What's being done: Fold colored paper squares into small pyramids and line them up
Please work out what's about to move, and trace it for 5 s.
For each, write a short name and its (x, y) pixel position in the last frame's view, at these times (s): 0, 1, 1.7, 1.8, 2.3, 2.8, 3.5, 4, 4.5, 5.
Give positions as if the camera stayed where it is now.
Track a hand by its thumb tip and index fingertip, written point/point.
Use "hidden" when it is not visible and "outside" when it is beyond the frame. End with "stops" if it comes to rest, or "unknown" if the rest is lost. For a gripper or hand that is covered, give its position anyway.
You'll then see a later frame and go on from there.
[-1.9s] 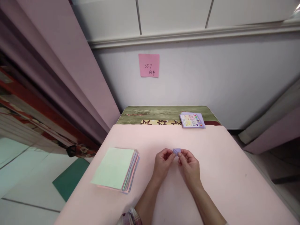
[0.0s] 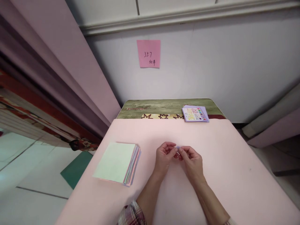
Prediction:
left hand: (178, 149)/(176, 146) (178, 147)/(176, 151) (178, 149)/(175, 153) (178, 149)/(176, 153) (174, 145)/(175, 149) (174, 145)/(174, 147) (179, 150)/(177, 149) stops

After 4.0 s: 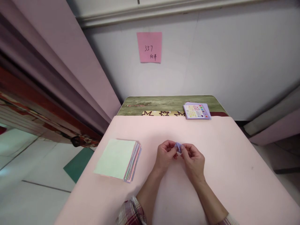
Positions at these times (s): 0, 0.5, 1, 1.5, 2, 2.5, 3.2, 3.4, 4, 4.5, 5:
left hand: (180, 147)/(178, 147) (179, 148)/(177, 148) (179, 148)/(179, 147) (178, 147)/(176, 146) (177, 146)/(175, 147) (178, 146)/(176, 147) (179, 146)/(178, 145) (173, 142)/(177, 142) (177, 145)/(177, 145) (175, 144)/(174, 143) (172, 145)/(172, 145)

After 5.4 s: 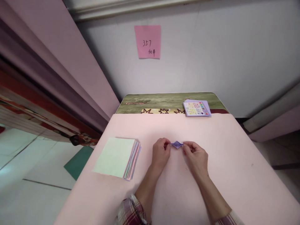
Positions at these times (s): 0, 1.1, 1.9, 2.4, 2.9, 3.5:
right hand: (185, 145)/(184, 144) (184, 148)/(180, 146) (182, 151)/(178, 150) (182, 153)/(179, 153) (181, 145)/(183, 142) (183, 148)/(179, 146)

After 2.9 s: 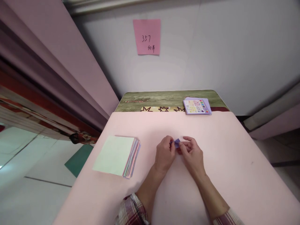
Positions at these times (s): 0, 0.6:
right hand: (180, 143)/(183, 140) (183, 147)/(178, 144)

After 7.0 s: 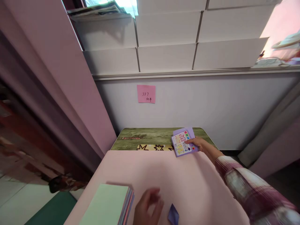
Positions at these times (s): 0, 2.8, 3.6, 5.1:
small folded purple paper: (173, 216) (173, 216) (178, 214) (193, 164)
purple paper pack with printed cover: (184, 142) (130, 135) stops
right hand: (183, 140)/(184, 139) (140, 141)/(143, 143) outside outside

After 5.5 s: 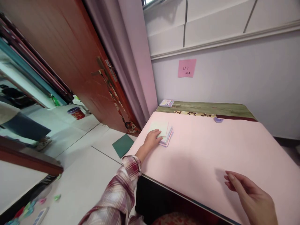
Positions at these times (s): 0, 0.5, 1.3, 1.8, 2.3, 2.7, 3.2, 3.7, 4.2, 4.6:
light green paper square: (160, 128) (160, 130) (169, 128) (204, 162) (202, 162) (206, 162) (207, 159) (203, 158) (212, 154) (215, 155)
left hand: (161, 138)/(162, 132) (160, 134)/(160, 137) (176, 142)/(177, 139) (203, 176)/(202, 167) (200, 179)/(199, 157) (194, 163)/(198, 162) (200, 164)/(204, 159) (206, 172)/(210, 171) (207, 166)/(205, 165) (217, 160)/(217, 157)
right hand: (231, 176)/(229, 174) (258, 200)/(254, 193) (248, 197)/(244, 191) (223, 179)/(223, 162) (214, 180)/(211, 181) (220, 181)/(219, 171) (224, 168)/(227, 161) (210, 163)/(218, 160) (222, 158)/(224, 152) (233, 164)/(227, 161)

